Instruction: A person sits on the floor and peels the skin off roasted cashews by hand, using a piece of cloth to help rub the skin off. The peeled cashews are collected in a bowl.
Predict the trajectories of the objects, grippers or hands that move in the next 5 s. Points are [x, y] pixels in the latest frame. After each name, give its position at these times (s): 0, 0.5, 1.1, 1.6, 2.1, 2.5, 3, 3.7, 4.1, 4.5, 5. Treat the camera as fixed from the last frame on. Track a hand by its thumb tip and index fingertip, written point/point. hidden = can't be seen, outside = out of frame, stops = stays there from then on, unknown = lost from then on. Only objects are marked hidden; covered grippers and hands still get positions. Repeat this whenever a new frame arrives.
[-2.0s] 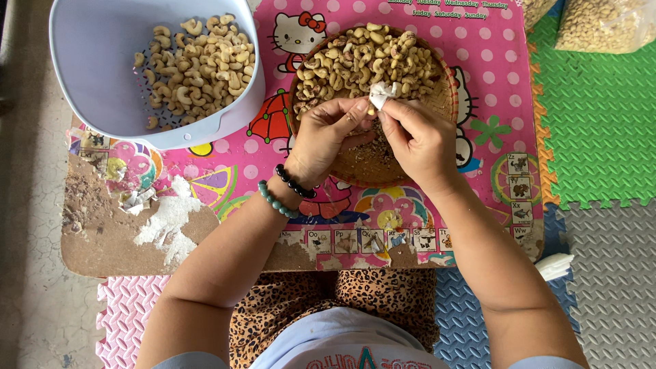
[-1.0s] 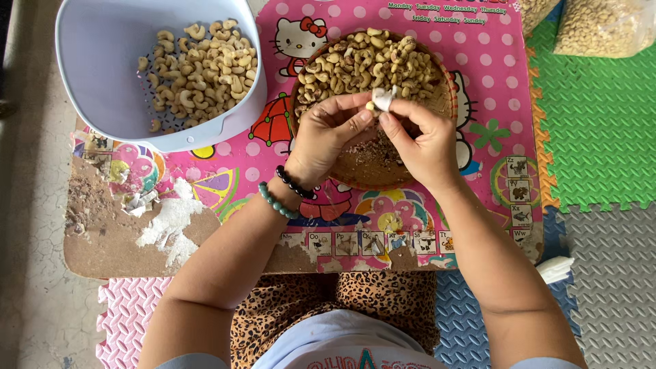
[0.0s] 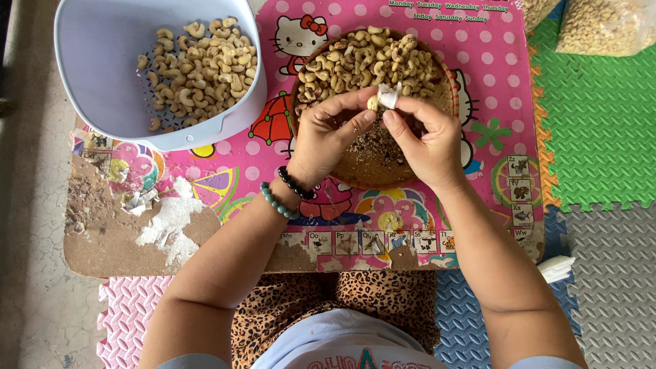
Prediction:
left hand: [375, 110]/[372, 88] [373, 111]/[374, 89] [375, 109]/[370, 89] [372, 108]/[365, 92] [377, 112]/[369, 102] [375, 110]/[367, 99] [373, 109]/[364, 98] [373, 109]/[365, 99] [372, 105]/[366, 94] stops

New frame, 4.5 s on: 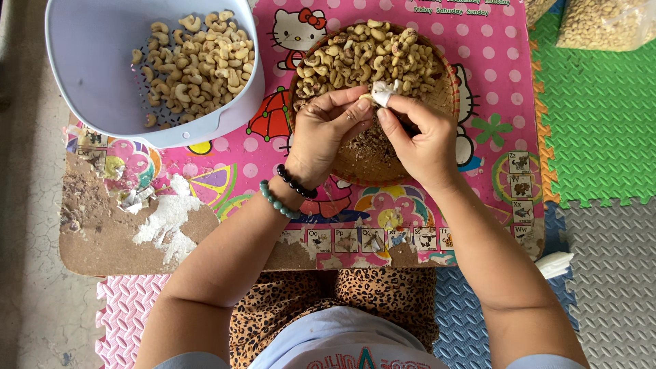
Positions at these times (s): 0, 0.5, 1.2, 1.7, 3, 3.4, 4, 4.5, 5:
small dark peeling knife: [397, 116] [398, 116] [399, 116] [403, 114] [413, 109] [415, 106] [394, 122] stops
left hand: [367, 101]/[365, 90] [366, 100]/[366, 89] [367, 102]/[369, 85] [370, 102]/[371, 91] [312, 97]/[318, 102] [337, 104]/[345, 99] [359, 100]/[363, 95] [358, 102]/[362, 99] [364, 105]/[364, 102]
right hand: [378, 103]/[377, 93] [380, 104]/[377, 94] [386, 103]/[381, 96] [391, 100]/[386, 92] [401, 96]/[395, 88] [399, 95]/[395, 85] [378, 113]/[375, 108] [376, 118]/[374, 118] [377, 118]/[374, 118]

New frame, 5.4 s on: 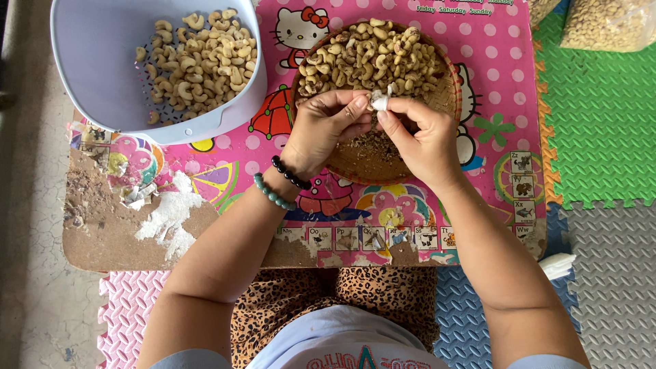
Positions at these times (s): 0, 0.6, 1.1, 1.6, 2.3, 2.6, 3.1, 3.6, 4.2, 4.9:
right hand: [382, 108]/[377, 106] [380, 114]/[375, 111] [384, 116]/[376, 113] [389, 103]/[386, 89] [380, 111]/[375, 104] [388, 111]/[377, 107] [383, 104]/[381, 93] stops

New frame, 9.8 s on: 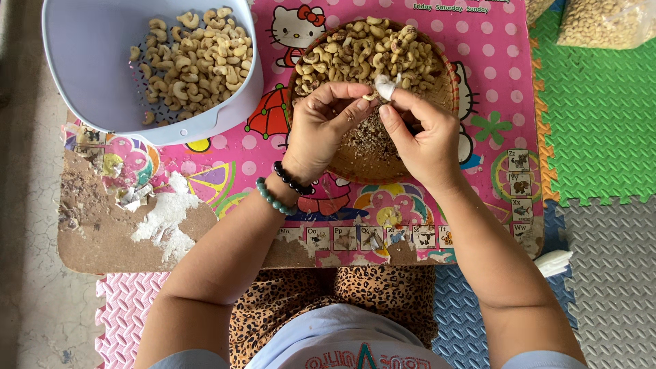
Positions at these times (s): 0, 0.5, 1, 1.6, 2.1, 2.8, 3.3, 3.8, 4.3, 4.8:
small dark peeling knife: [398, 111] [405, 108] [404, 112] [411, 107] [409, 107] [406, 108] stops
left hand: [366, 101]/[364, 89] [368, 100]/[369, 90] [370, 103]/[370, 91] [215, 15]/[217, 3] [292, 120]/[304, 122] [298, 110]/[316, 108] [354, 99]/[357, 93] [373, 106]/[373, 94] [373, 102]/[370, 76] [380, 109]/[375, 77]
right hand: [384, 104]/[383, 89] [392, 97]/[385, 83] [392, 96]/[387, 85] [394, 103]/[398, 79] [396, 96]/[391, 84] [393, 98]/[388, 87] [387, 99]/[382, 86] [385, 102]/[380, 86] [384, 100]/[382, 80] [381, 104]/[378, 84]

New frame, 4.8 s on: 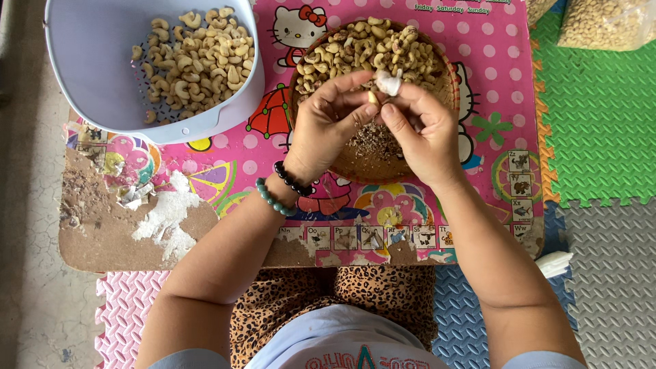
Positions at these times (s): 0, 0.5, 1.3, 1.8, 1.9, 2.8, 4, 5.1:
left hand: [381, 109]/[376, 77] [377, 108]/[369, 78] [377, 110]/[368, 86] [381, 110]/[373, 87] [379, 110]/[371, 86] [378, 108]/[373, 86] [371, 107]/[364, 87] [251, 30]/[245, 21]
right hand: [381, 104]/[379, 84] [381, 108]/[378, 89] [383, 106]/[380, 99] [387, 100]/[380, 92] [383, 101]/[379, 91] [385, 104]/[382, 95] [393, 100]/[385, 87] [392, 105]/[393, 87]

